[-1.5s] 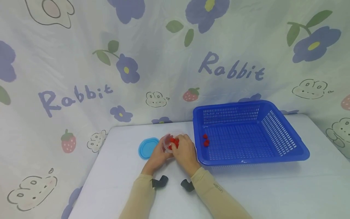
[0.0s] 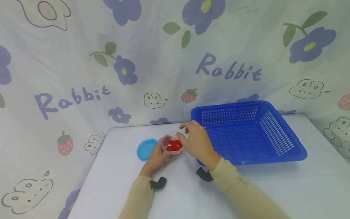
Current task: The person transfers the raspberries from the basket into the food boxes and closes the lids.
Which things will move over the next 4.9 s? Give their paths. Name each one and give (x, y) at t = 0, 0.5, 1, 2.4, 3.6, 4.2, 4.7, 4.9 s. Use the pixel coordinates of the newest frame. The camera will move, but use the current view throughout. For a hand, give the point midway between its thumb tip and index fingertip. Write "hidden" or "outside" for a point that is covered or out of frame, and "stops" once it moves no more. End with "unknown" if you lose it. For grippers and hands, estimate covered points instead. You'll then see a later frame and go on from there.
red raspberry: (204, 137) (204, 137) (204, 137) (204, 136) (201, 126) (198, 128) (195, 134) (190, 137)
right hand: (173, 132) (182, 124) (187, 118) (199, 138) (195, 129) (192, 131) (189, 137) (184, 140)

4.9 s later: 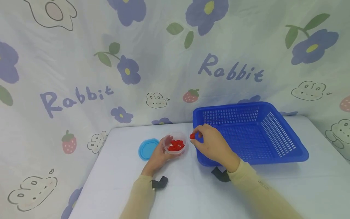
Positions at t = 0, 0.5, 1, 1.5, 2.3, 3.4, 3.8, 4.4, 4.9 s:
red raspberry: (192, 136) (179, 139) (169, 141) (174, 142) (174, 142) hidden hidden hidden hidden
right hand: (186, 140) (173, 142) (163, 142) (168, 142) (166, 143) (167, 137) (178, 125) (195, 115) (198, 123)

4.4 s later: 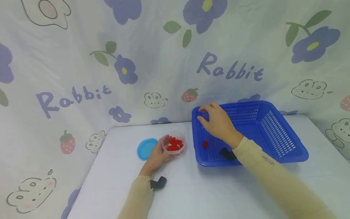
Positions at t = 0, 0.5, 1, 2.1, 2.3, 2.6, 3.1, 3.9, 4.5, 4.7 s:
red raspberry: (205, 145) (205, 145) (205, 145) (205, 138) (205, 133) (206, 129) (203, 130) (175, 139) (164, 140) (167, 140)
right hand: (193, 115) (197, 123) (198, 138) (199, 140) (199, 136) (200, 132) (197, 133) (169, 140) (157, 141) (160, 141)

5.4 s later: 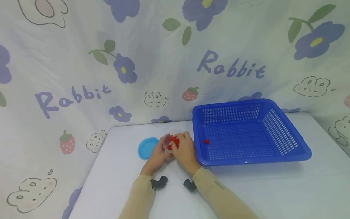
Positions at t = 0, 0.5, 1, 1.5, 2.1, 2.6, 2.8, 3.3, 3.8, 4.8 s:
right hand: (168, 139) (167, 140) (161, 140) (165, 133) (181, 121) (192, 114) (195, 116) (198, 125) (200, 138) (202, 142)

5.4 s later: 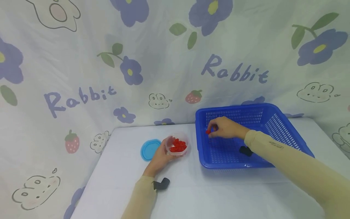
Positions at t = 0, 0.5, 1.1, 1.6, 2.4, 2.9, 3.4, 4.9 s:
red raspberry: (208, 132) (211, 127) (203, 134) (191, 138) (176, 140) (171, 141) (175, 142) hidden
left hand: (170, 146) (170, 147) (170, 146) (170, 146) (169, 146) (168, 146) (169, 146) (155, 144)
right hand: (204, 135) (205, 131) (198, 138) (186, 141) (171, 142) (166, 143) (170, 143) (163, 144)

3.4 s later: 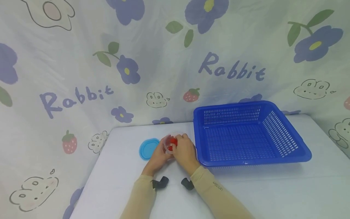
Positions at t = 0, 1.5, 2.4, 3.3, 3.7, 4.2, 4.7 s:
light blue plastic lid: (149, 149) (149, 149) (149, 149) (148, 149) (143, 148) (145, 144) (157, 140)
left hand: (168, 145) (153, 143) (133, 142) (130, 145) (125, 142) (128, 139) (139, 136)
right hand: (169, 142) (161, 143) (146, 160) (145, 155) (144, 153) (148, 145) (161, 138)

